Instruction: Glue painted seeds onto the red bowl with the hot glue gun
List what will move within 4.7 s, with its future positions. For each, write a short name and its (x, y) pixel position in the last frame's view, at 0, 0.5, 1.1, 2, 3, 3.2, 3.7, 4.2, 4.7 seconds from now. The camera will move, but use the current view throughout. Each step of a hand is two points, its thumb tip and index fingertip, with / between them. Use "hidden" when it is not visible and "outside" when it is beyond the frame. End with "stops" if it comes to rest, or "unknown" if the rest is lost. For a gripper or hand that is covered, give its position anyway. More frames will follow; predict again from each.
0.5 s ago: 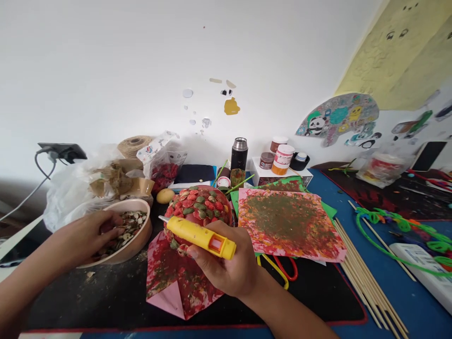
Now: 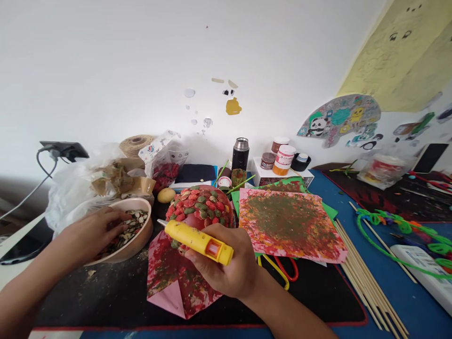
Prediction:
yellow hot glue gun: (198, 242) (197, 243) (194, 245) (193, 249) (190, 251) (190, 251) (191, 251) (208, 230) (216, 216)
right hand: (184, 253)/(193, 249) (181, 255)/(190, 250) (179, 259)/(193, 251) (177, 266)/(191, 252) (175, 270)/(191, 252) (176, 268)/(190, 251) (175, 266)/(189, 252) (194, 242)/(199, 240) (190, 228)/(193, 213)

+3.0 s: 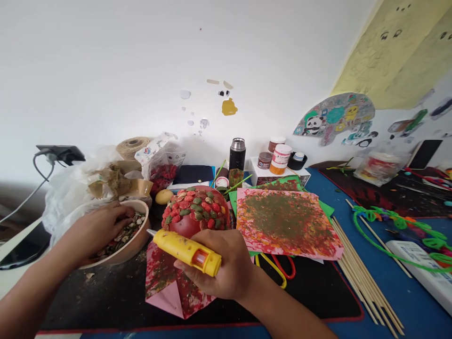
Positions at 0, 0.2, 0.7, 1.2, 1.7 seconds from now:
yellow hot glue gun: (186, 251) (187, 251) (188, 251) (204, 230) (212, 216)
left hand: (130, 214)/(132, 215) (131, 213)/(132, 216) (124, 211)/(121, 216) (167, 223)/(161, 223) (198, 232)/(196, 230)
right hand: (172, 270)/(188, 252) (172, 268)/(187, 251) (172, 266)/(186, 252) (189, 242)/(196, 240) (186, 228)/(189, 214)

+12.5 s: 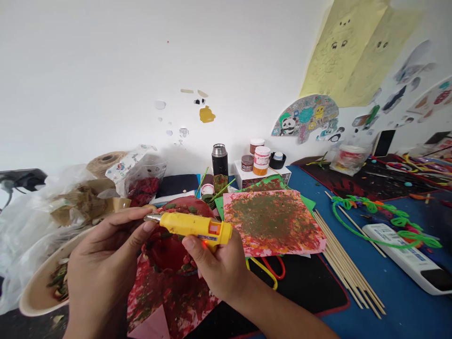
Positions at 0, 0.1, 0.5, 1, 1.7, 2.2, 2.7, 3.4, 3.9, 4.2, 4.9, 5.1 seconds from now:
yellow hot glue gun: (194, 228) (194, 228) (195, 226) (195, 226) (195, 225) (194, 225) (194, 226) (191, 228) (189, 230) (200, 218) (197, 219) (195, 220)
green painted seed: (148, 218) (148, 218) (148, 219) (146, 218) (145, 218) (141, 217) (139, 217) (138, 217) (79, 217) (105, 227) (163, 247) (163, 243)
left hand: (157, 220)/(143, 210) (157, 219)/(142, 210) (154, 220)/(141, 210) (152, 219)/(138, 210) (151, 219)/(136, 210) (148, 219)/(132, 210) (148, 218)/(131, 211) (145, 217)/(130, 210) (101, 215)/(87, 206) unknown

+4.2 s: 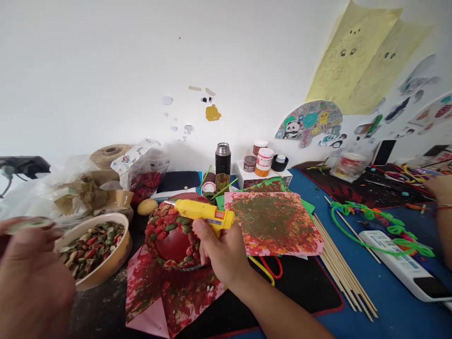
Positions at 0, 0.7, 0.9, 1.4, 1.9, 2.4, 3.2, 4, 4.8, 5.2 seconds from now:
yellow hot glue gun: (203, 214) (201, 215) (198, 215) (194, 219) (191, 221) (189, 224) (193, 223) (205, 215) stops
green painted seed: (111, 217) (166, 241) (166, 236) (170, 228) hidden hidden hidden hidden hidden hidden
right hand: (191, 218)/(196, 243) (188, 219)/(188, 233) (185, 222)/(187, 234) (181, 226)/(179, 240) (177, 233)/(184, 245) (176, 234)/(173, 236) (177, 233)/(179, 240) (191, 221)/(197, 242) (192, 220)/(193, 236) (194, 219)/(196, 236)

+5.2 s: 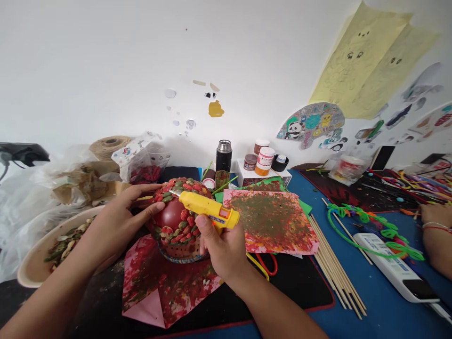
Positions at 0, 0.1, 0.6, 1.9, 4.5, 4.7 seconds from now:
yellow hot glue gun: (208, 209) (210, 209) (211, 206) (209, 208) (203, 238) (204, 233)
red bowl covered with seeds: (181, 219) (180, 219) (179, 220) (174, 221) (163, 224) (163, 224)
left hand: (163, 200)/(162, 186) (161, 199)/(160, 186) (162, 208)/(162, 185) (152, 208)/(153, 183) (105, 241)/(102, 243) (110, 240)/(106, 234)
right hand: (195, 214)/(195, 230) (196, 212)/(197, 230) (199, 210)/(200, 231) (199, 214)/(195, 226) (180, 253)/(188, 262) (183, 247)/(188, 253)

